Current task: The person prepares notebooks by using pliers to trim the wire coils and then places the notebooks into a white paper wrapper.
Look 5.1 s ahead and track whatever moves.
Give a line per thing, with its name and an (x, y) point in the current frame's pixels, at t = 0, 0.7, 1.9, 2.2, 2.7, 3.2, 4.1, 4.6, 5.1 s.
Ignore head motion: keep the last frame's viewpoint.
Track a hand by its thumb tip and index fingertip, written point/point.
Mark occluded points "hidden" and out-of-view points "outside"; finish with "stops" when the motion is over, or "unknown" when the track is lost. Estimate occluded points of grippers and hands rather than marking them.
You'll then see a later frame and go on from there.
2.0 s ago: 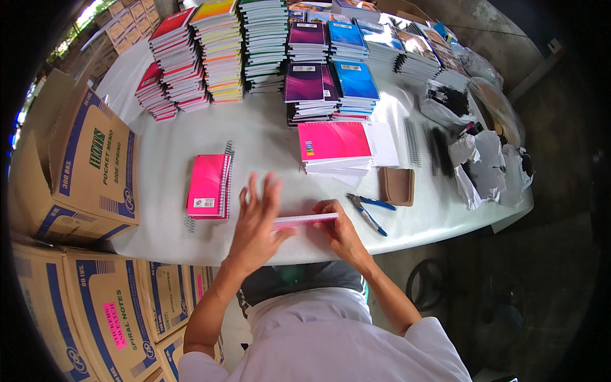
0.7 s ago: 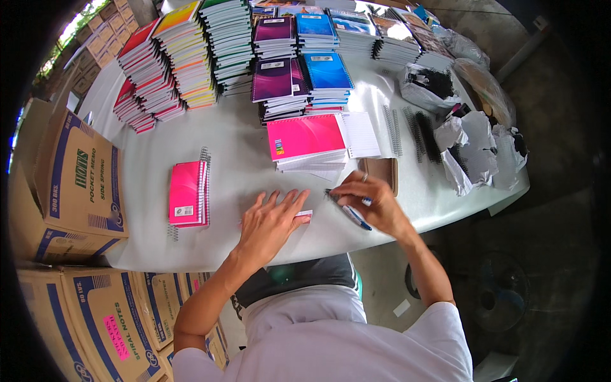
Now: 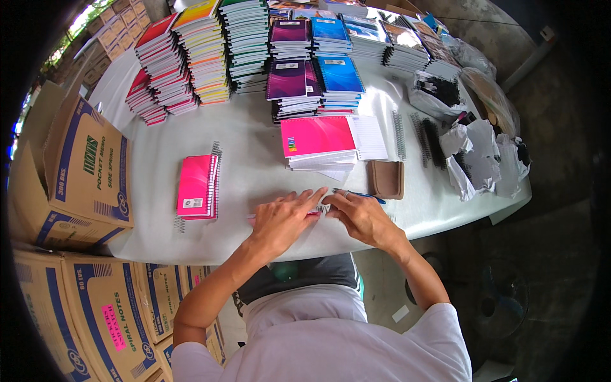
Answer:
pink pocket notebook: (286, 217) (285, 220) (282, 219) (281, 215) (289, 210) (299, 210) (264, 201) (273, 195) (247, 199)
blue-handled pliers: (355, 197) (355, 197) (355, 197) (355, 197) (355, 197) (355, 197) (355, 197) (284, 232) (305, 229)
brown folded pad: (387, 180) (387, 180) (319, 209) (307, 211) (302, 197) (299, 192) (384, 180) stops
spiral wire coil: (355, 210) (357, 211) (327, 226) (304, 219) (304, 215) (303, 209) (259, 189) (268, 197) (223, 211)
left hand: (317, 220)/(321, 190) (316, 224)/(319, 202) (304, 230)/(300, 172) (296, 226)/(290, 171) (292, 217)/(271, 160) (292, 213)/(264, 160) (253, 209)/(250, 183) (275, 220)/(267, 187) (245, 225)/(239, 190)
right hand: (333, 215)/(326, 200) (332, 221)/(322, 210) (334, 216)/(318, 206) (324, 209)/(312, 202) (320, 204)/(307, 197) (316, 196)/(304, 191) (360, 213)/(360, 188) (296, 246)/(282, 226) (310, 234)/(299, 222)

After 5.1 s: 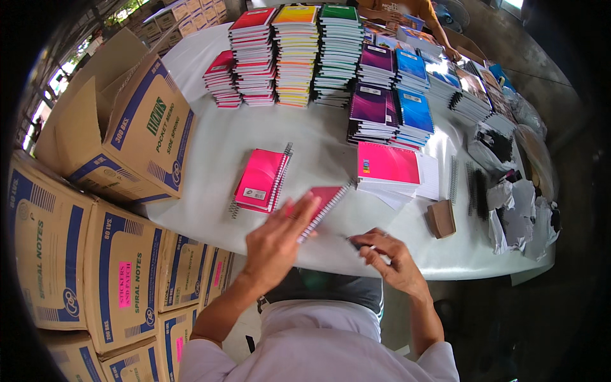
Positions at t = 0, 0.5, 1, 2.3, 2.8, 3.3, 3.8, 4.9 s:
pink pocket notebook: (318, 205) (279, 180) (264, 182) (257, 182) stops
pink pocket notebook: (388, 163) (388, 163) (388, 163) (380, 167) (380, 164) (382, 164) (381, 166) (375, 164)
blue-handled pliers: (363, 245) (377, 230) stops
spiral wire coil: (326, 210) (270, 177) (283, 179) stops
left hand: (304, 228)/(313, 194) (238, 166)/(249, 137) (262, 168)/(262, 142) (300, 186)/(317, 163) (305, 188)/(322, 168) (310, 190)/(326, 171) (314, 193)/(333, 175) (363, 161)/(356, 145)
right hand: (362, 252)/(355, 238) (297, 205)/(290, 172) (372, 190)/(356, 171) (376, 185)/(361, 171) (377, 185)/(361, 170) (377, 184)/(361, 168) (376, 184)/(360, 169) (378, 203)/(380, 191)

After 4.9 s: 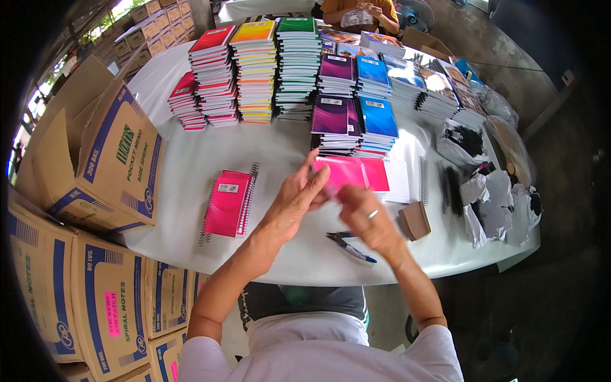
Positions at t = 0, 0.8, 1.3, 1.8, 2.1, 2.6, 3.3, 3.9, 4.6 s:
pink pocket notebook: (339, 176) (313, 244) (322, 245) (320, 244) (319, 244) (303, 246) (301, 258) (307, 252) (307, 246)
brown folded pad: (414, 221) (414, 221) (414, 221) (414, 221) (414, 221) (414, 221) (396, 220) (330, 242) (321, 230)
spiral wire coil: hidden (422, 182) (425, 180) (377, 229) (367, 244) (376, 242) (353, 265) (354, 262) (321, 251)
left hand: (325, 175)/(319, 159) (320, 251)/(312, 204) (324, 250)/(329, 218) (323, 251)/(328, 222) (326, 252)/(328, 223) (329, 252)/(340, 226) (311, 269)/(325, 229) (319, 262)/(319, 204) (309, 253)/(310, 203)
right hand: (345, 215)/(345, 203) (322, 256)/(321, 240) (420, 163)/(427, 162) (363, 236)/(359, 224) (345, 251)/(339, 242) (345, 251)/(341, 236) (393, 247)/(379, 216) (340, 252)/(329, 241) (331, 242)/(323, 232)

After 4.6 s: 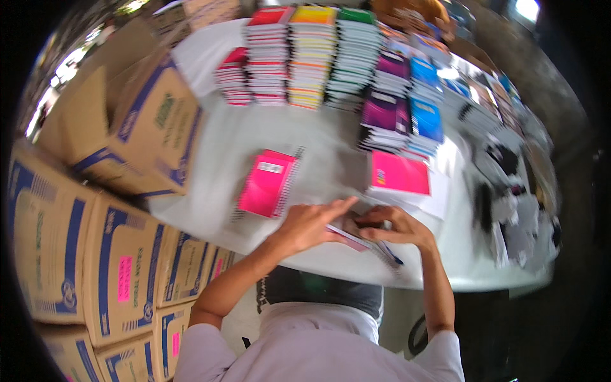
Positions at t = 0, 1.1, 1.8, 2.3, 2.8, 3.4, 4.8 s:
pink pocket notebook: (344, 238) (351, 229) (346, 220) (332, 204) (325, 203) (273, 177) (269, 178)
blue-handled pliers: (385, 248) (385, 248) (385, 248) (379, 235) (336, 248) (409, 238) (409, 238)
brown folded pad: (361, 223) (356, 211) (427, 221) (446, 236) stops
spiral wire coil: (365, 244) (359, 227) (350, 210) (337, 202) (335, 207) (288, 181) (289, 181)
left hand: (343, 245)/(354, 195) (344, 230)/(326, 173) (334, 222)/(338, 196) (325, 222)/(323, 193) (310, 228)/(326, 195) (284, 219)/(287, 174) (382, 155)/(390, 162)
right hand: (369, 238)/(361, 226) (358, 217)/(355, 210) (427, 237)/(430, 221) (370, 251)/(373, 229) (333, 260)/(330, 239) (371, 237)/(365, 217) (394, 197)/(391, 177)

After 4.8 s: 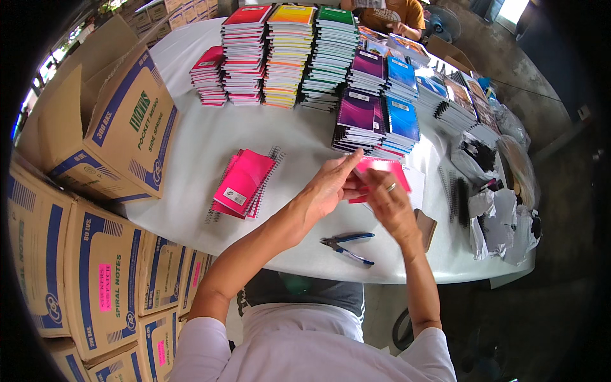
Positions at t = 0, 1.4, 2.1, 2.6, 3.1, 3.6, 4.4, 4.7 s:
pink pocket notebook: (376, 179) (318, 230) (330, 237) (330, 233) (329, 231) (319, 235) (312, 240) (316, 236)
brown folded pad: (425, 229) (425, 229) (425, 229) (425, 229) (425, 229) (425, 229) (353, 243) (346, 230)
spiral wire coil: hidden hidden (445, 181) (390, 226) (367, 234) (375, 238) (365, 258) (356, 248)
left hand: (356, 153)/(364, 160) (300, 233)/(286, 189) (328, 241)/(344, 216) (334, 239)/(345, 211) (333, 238)/(345, 209) (334, 243)/(352, 220) (321, 251)/(338, 205) (323, 249)/(338, 199)
right hand: (369, 194)/(365, 174) (332, 238)/(340, 230) (447, 182)/(452, 178) (387, 223)/(386, 213) (357, 243)/(356, 230) (352, 246)/(353, 233) (361, 246)/(348, 236) (356, 241)/(345, 231)

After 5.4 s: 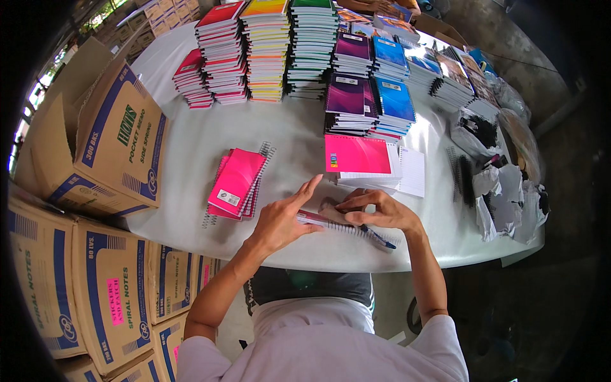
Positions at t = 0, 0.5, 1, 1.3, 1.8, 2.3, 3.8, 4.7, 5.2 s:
pink pocket notebook: (236, 180) (236, 180) (236, 180) (236, 180) (236, 180) (236, 180) (236, 180) (234, 182) (228, 191)
pink pocket notebook: (322, 222) (321, 222) (318, 222) (319, 230) (323, 224) (324, 225) (295, 204) (216, 144) (235, 158)
blue-handled pliers: (374, 235) (374, 235) (374, 235) (374, 235) (374, 235) (374, 235) (320, 249) (339, 222) (339, 222)
brown folded pad: (339, 210) (346, 215) (340, 219) (334, 209) (339, 208) (314, 210) (420, 217) stops
spiral wire coil: (256, 180) (256, 180) (256, 180) (256, 180) (256, 180) (256, 180) (256, 180) (253, 189) (248, 191)
spiral wire coil: (348, 229) (349, 228) (340, 228) (334, 225) (337, 227) (338, 229) (306, 205) (206, 139) (224, 161)
left hand: (317, 231)/(318, 173) (310, 231)/(321, 192) (313, 227)/(315, 172) (315, 227)/(301, 170) (314, 223)/(296, 168) (314, 220)/(289, 164) (289, 229)/(297, 195) (194, 152)/(204, 138) (195, 154)/(207, 131)
right hand: (348, 222)/(343, 214) (353, 222)/(343, 215) (346, 221)/(338, 213) (347, 219)/(337, 211) (342, 217)/(334, 209) (328, 215)/(322, 207) (318, 263)/(311, 241) (250, 180)/(265, 146) (249, 180)/(235, 148)

